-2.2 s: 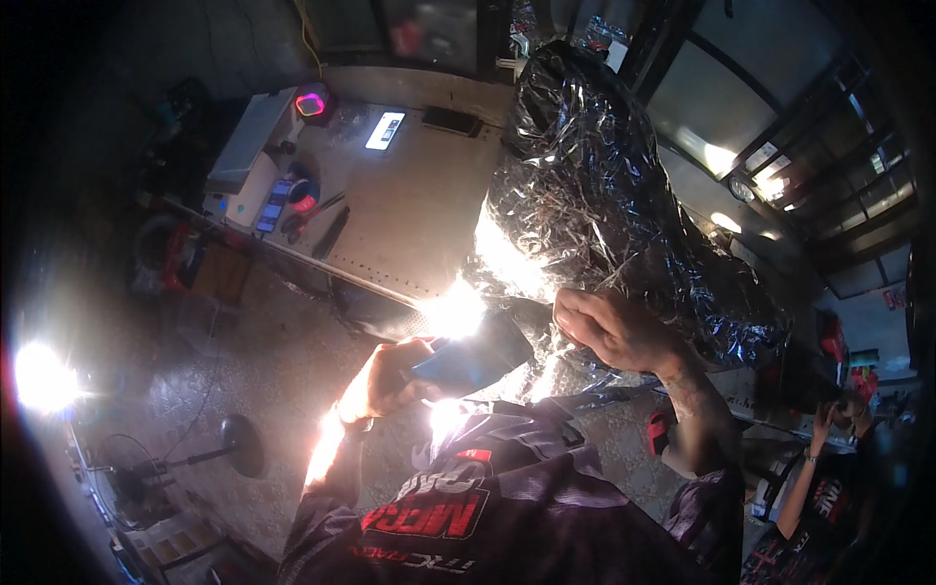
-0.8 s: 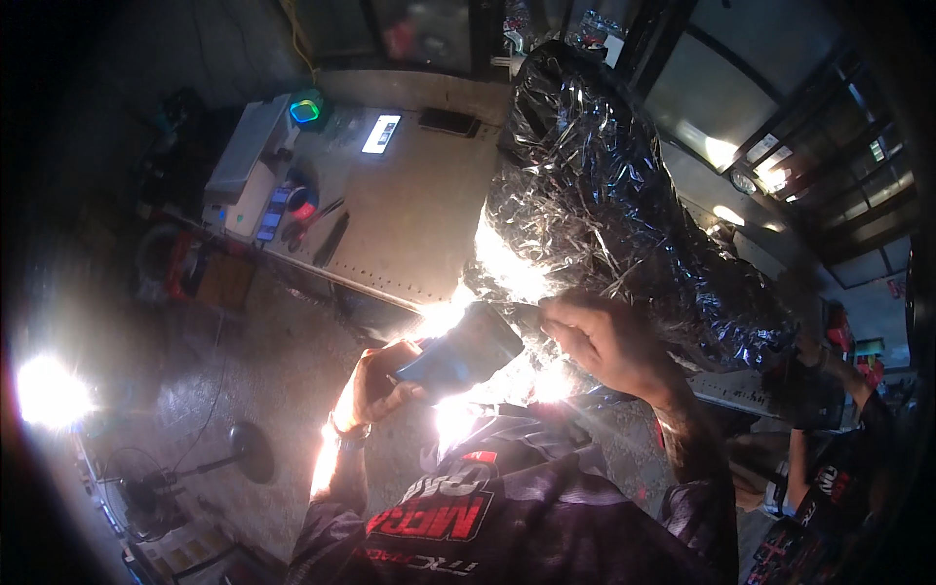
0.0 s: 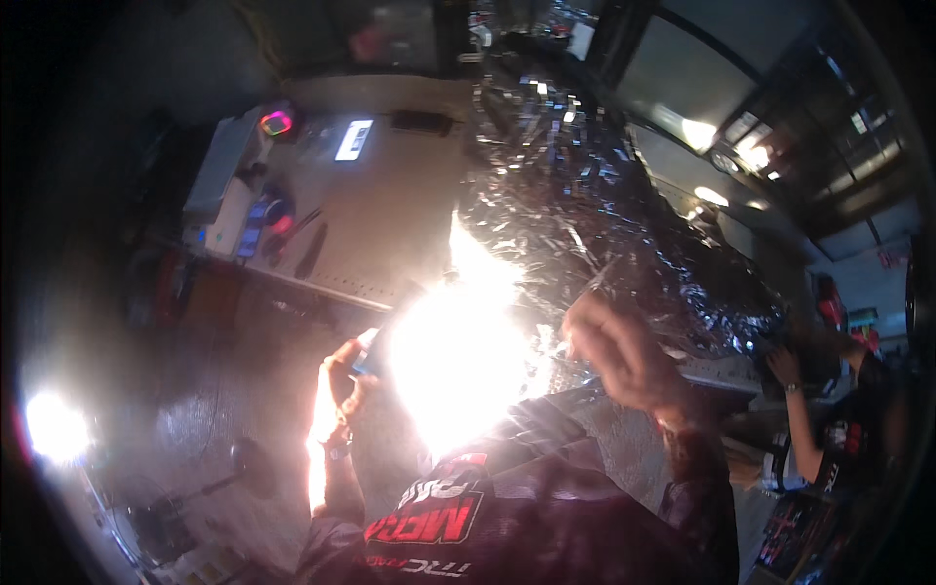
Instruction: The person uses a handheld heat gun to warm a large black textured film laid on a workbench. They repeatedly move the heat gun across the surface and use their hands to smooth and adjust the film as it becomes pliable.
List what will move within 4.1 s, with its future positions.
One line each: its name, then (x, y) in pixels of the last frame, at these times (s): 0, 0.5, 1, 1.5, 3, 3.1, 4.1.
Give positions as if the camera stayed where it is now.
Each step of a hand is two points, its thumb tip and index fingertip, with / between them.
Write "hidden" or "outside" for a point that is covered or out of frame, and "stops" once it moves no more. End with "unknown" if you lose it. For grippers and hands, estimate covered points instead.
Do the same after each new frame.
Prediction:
blue tape dispenser: (373, 355) (379, 247) hidden hidden (369, 260) stops
large black plastic-wrapped package: (578, 219) (578, 219) (596, 253) (606, 333) (617, 328) (622, 322) (634, 218)
left hand: (388, 373)/(378, 353) (379, 267)/(360, 255) (469, 205)/(464, 151) (551, 400)/(514, 302) (501, 462)/(517, 452) (512, 468)/(524, 459) (515, 0)/(501, 11)
right hand: (562, 332)/(559, 331) (748, 311)/(787, 282) (744, 281)/(764, 263) (652, 450)/(663, 435) (772, 396)/(772, 374) (774, 389)/(771, 363) (777, 297)/(783, 278)

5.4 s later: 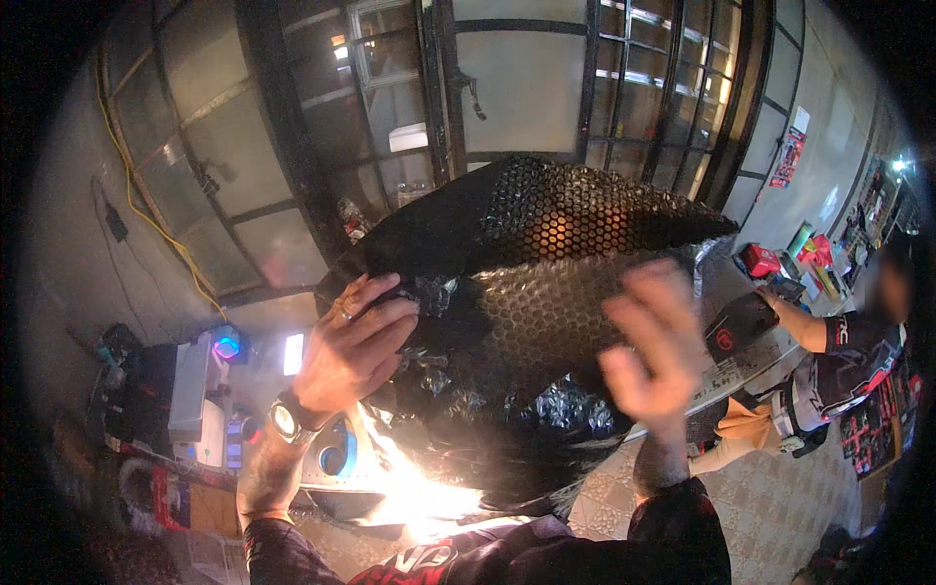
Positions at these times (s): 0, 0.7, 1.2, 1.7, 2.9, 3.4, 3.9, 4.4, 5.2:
large black plastic-wrapped package: (505, 344) (503, 325) (499, 323) (487, 327) (502, 386) (506, 360) (522, 331) (507, 331) (519, 325)
left hand: (384, 352)/(408, 322) (426, 335)/(437, 305) (425, 336)/(443, 276) (525, 162)/(517, 147) (556, 346)/(543, 250) (637, 232)/(629, 216) (639, 190)/(635, 182) (614, 214)/(612, 204) (603, 218)/(598, 205)
right hand: (606, 340)/(624, 289) (634, 297)/(644, 252) (616, 277)/(621, 257) (621, 278)/(621, 256) (527, 349)/(515, 333) (526, 348)/(523, 330) (623, 291)/(672, 241) (614, 266)/(613, 245) (620, 274)/(630, 236)

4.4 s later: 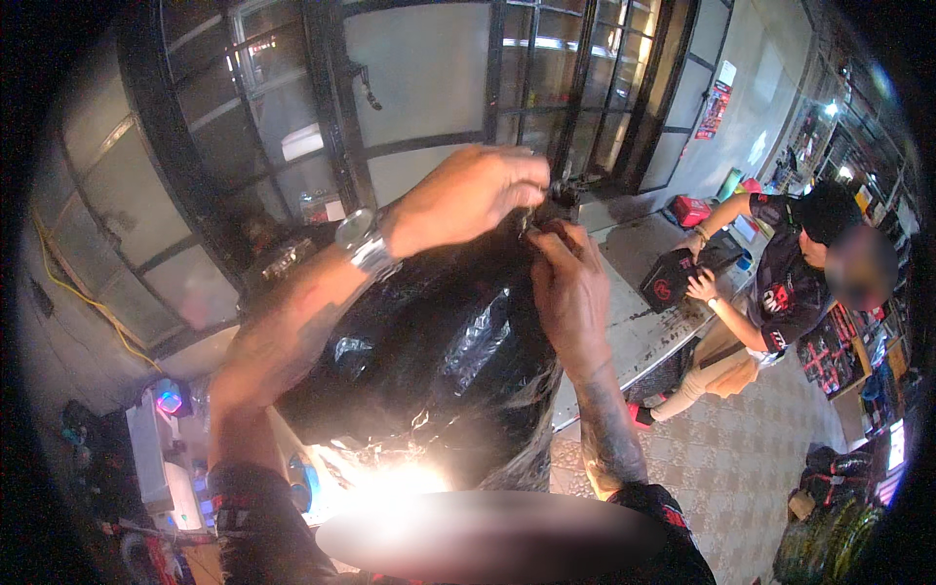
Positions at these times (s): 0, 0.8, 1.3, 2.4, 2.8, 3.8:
large black plastic-wrapped package: (431, 358) (443, 353) (448, 364) (446, 364) (466, 441) outside
left hand: (537, 203)/(533, 190) (525, 212)/(516, 195) (527, 250)/(506, 238) (492, 192)/(477, 170) (336, 391)/(318, 359) outside
right hand: (544, 260)/(540, 236) (553, 270)/(558, 223) (556, 295)/(570, 230) (629, 241)/(619, 231) (717, 306)/(710, 280) outside/(676, 568)

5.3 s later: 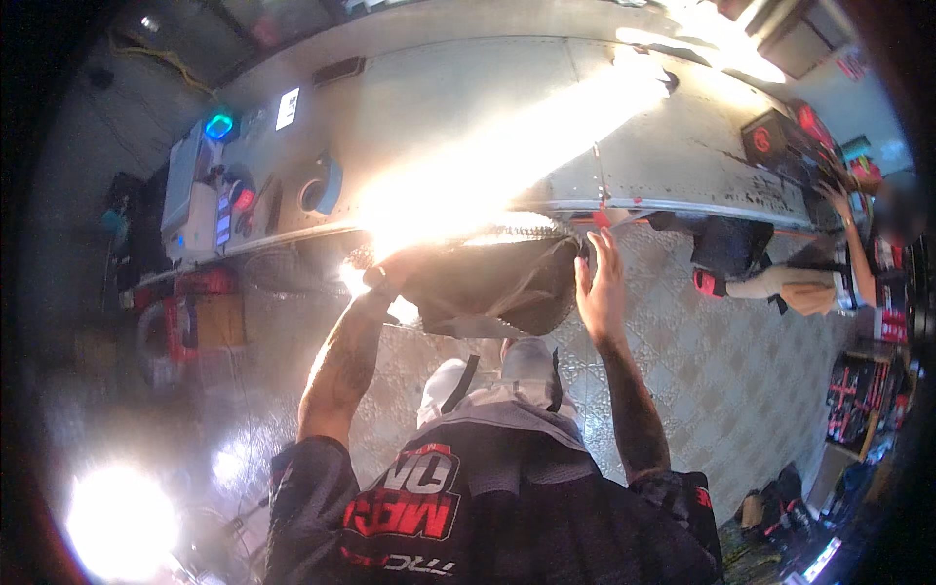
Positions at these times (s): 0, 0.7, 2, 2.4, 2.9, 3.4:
large black plastic-wrapped package: (483, 275) (472, 259) (453, 256) (460, 268) (470, 245) (424, 211)
left hand: (437, 225)/(435, 224) (449, 204)/(432, 204) (424, 241)/(416, 224) (367, 304)/(359, 272) (347, 396)/(343, 373) (439, 355)/(446, 352)
right hand: (570, 268)/(592, 240) (540, 313)/(559, 288) (518, 300)/(530, 282) (573, 296)/(576, 276) (149, 313)/(153, 300) (240, 270)/(252, 258)

